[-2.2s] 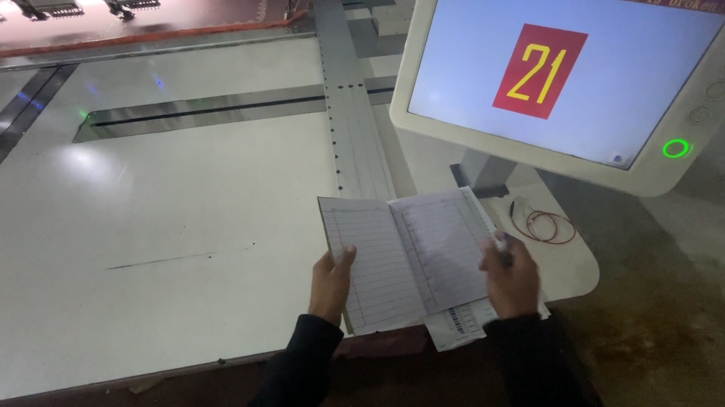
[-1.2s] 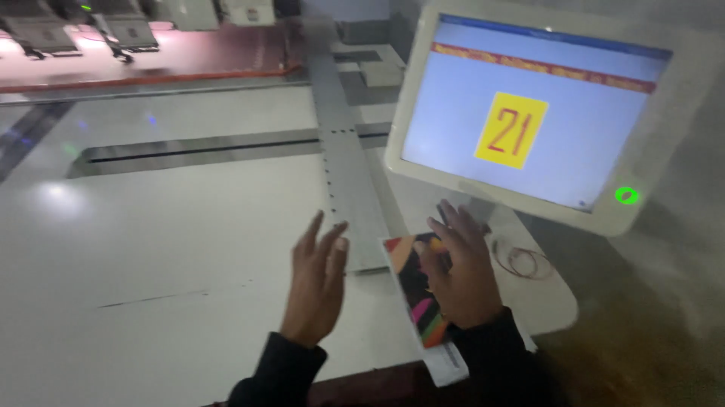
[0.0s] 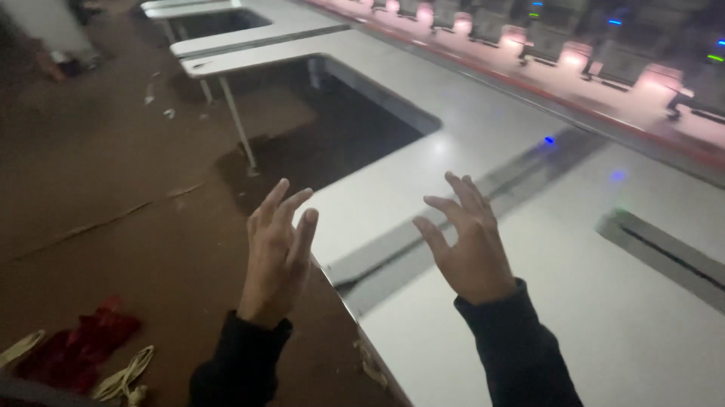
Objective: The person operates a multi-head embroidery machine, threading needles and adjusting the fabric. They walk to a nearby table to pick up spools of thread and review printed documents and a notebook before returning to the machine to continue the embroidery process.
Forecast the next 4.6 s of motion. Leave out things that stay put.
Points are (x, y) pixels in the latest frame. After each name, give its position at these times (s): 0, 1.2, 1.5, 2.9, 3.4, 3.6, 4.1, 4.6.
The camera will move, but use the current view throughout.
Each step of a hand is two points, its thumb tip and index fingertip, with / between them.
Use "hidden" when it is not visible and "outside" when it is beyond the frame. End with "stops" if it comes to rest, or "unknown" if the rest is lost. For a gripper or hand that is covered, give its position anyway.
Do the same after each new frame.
left hand: (316, 217)/(312, 198) (147, 118)/(146, 118) (118, 105)/(115, 108) (108, 61)/(106, 56) (113, 48)/(94, 27) (103, 33)/(105, 19) (114, 6)/outside outside
right hand: (417, 226)/(426, 208) (262, 122)/(266, 110) (226, 111)/(227, 100) (177, 62)/(177, 43) (175, 51)/(177, 23) (173, 27)/(179, 5) (183, 8)/outside (183, 5)/outside

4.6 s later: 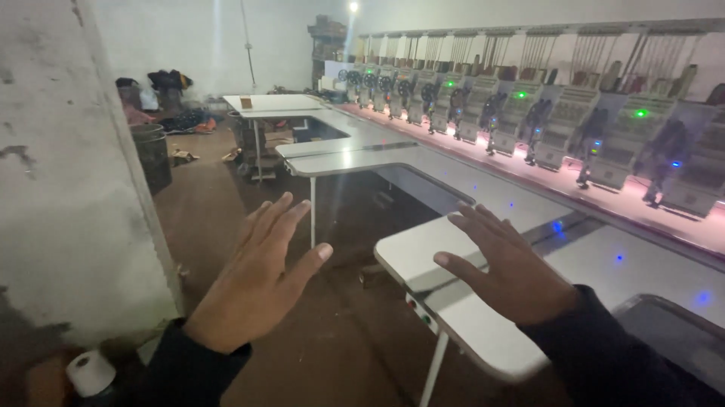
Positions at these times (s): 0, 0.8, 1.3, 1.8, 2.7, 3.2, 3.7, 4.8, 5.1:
left hand: (321, 253)/(307, 207) (240, 402)/(243, 320) (273, 167)/(274, 150) (284, 128)/(288, 121) (313, 97)/(317, 97) (349, 94)/(353, 95) (383, 97)/(386, 98) (434, 121)/(436, 124) (433, 122)/(434, 123)
right hand: (442, 260)/(449, 216) (425, 406)/(438, 330) (342, 189)/(353, 171) (330, 143)/(339, 135) (338, 108)/(344, 108) (367, 103)/(372, 104) (394, 108)/(398, 108) (443, 125)/(444, 123) (441, 130)/(441, 129)

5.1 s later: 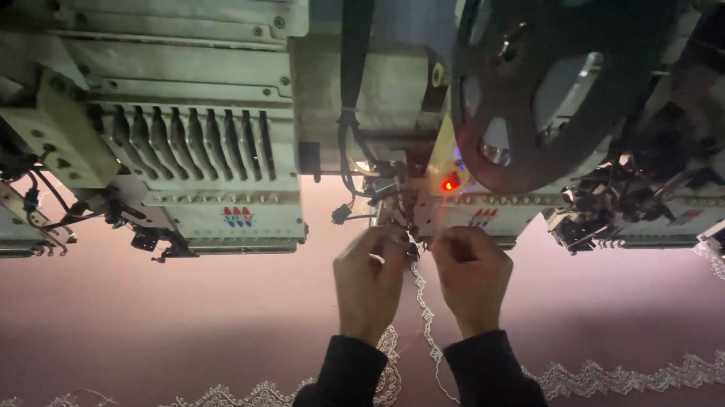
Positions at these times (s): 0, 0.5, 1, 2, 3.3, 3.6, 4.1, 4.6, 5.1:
thin white embroidery thread: (421, 241) (419, 251) (393, 258) (420, 252) (413, 279) (416, 275) (417, 267) stops
left hand: (392, 240)/(401, 237) (429, 261)/(423, 271) (342, 242)/(339, 251) (409, 276)/(423, 268) (421, 274)/(420, 286) (425, 276)/(417, 274) (422, 272)/(415, 268) (416, 280)/(411, 278) (425, 260)/(423, 276)
right hand: (440, 242)/(442, 238) (420, 302)/(427, 309) (420, 267)/(404, 260) (431, 250)/(424, 248) (417, 285)/(407, 281) (423, 280)/(418, 273) (427, 271)/(422, 263) (457, 241)/(456, 231) (419, 288)/(410, 285)

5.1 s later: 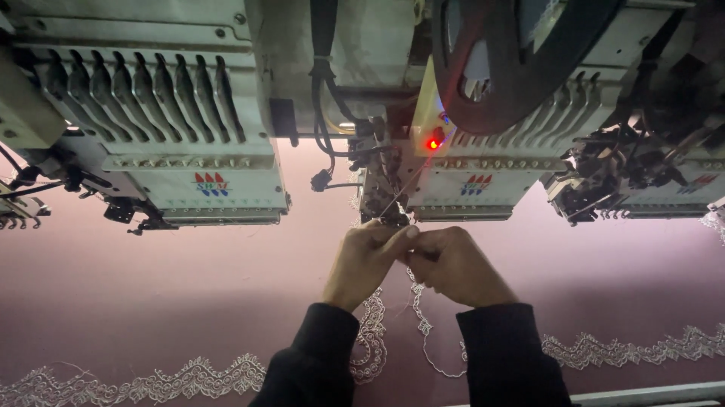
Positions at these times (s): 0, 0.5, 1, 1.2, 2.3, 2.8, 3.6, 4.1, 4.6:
thin white embroidery thread: (409, 240) (408, 247) (413, 227) (412, 219) (397, 236) (420, 224) (396, 253) (401, 236) (422, 216)
left hand: (414, 227)/(412, 245) (409, 241)/(407, 255) (411, 236)/(404, 244) (385, 231)/(382, 245) (304, 208)/(317, 213) (419, 249)/(431, 249) (389, 248)/(391, 265) (405, 241)/(400, 234) (421, 222)/(406, 233)
right hand: (408, 257)/(399, 255) (415, 256)/(401, 244) (431, 221)/(426, 217) (452, 210)/(448, 206) (409, 242)/(394, 227) (426, 216)/(420, 210) (403, 261)/(385, 231) (408, 239)/(403, 230) (446, 211)/(444, 207)

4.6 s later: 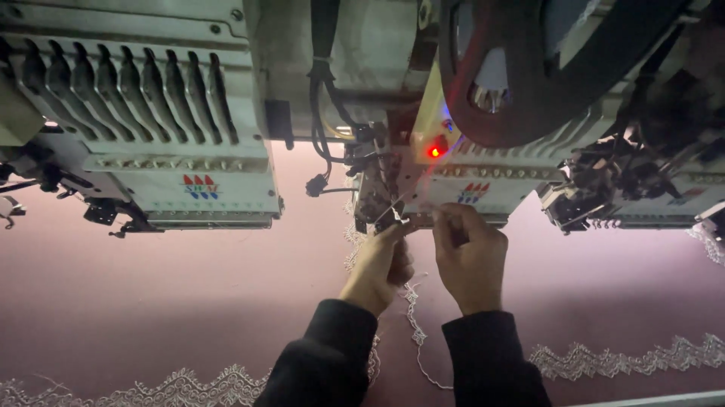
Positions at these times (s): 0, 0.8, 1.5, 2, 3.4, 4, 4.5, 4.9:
thin white embroidery thread: (418, 218) (412, 215) (405, 239) (407, 231) stops
left hand: (416, 224)/(401, 235) (416, 218)/(402, 233) (397, 237)/(396, 236) stops
right hand: (442, 213)/(441, 210) (427, 217)/(425, 215) (409, 247)/(407, 241) (417, 240)/(416, 240) (409, 236)/(411, 235) (415, 235)/(412, 234) stops

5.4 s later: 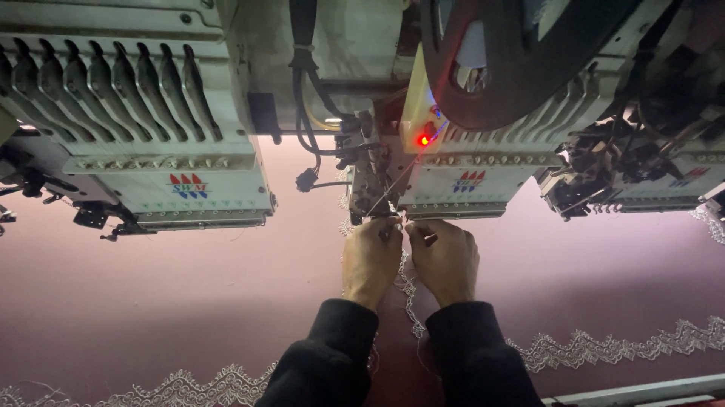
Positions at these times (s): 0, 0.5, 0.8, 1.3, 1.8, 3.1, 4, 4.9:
thin white embroidery thread: (403, 224) (404, 223) (404, 223) (404, 223) (405, 223) (408, 224) (389, 238) (401, 248)
left hand: (395, 230)/(401, 220) (396, 230)/(401, 220) (396, 230)/(401, 219) (395, 229)/(401, 220) (397, 227)/(401, 217) (402, 225)/(404, 219) (375, 254)/(380, 263) (400, 272)/(410, 278)

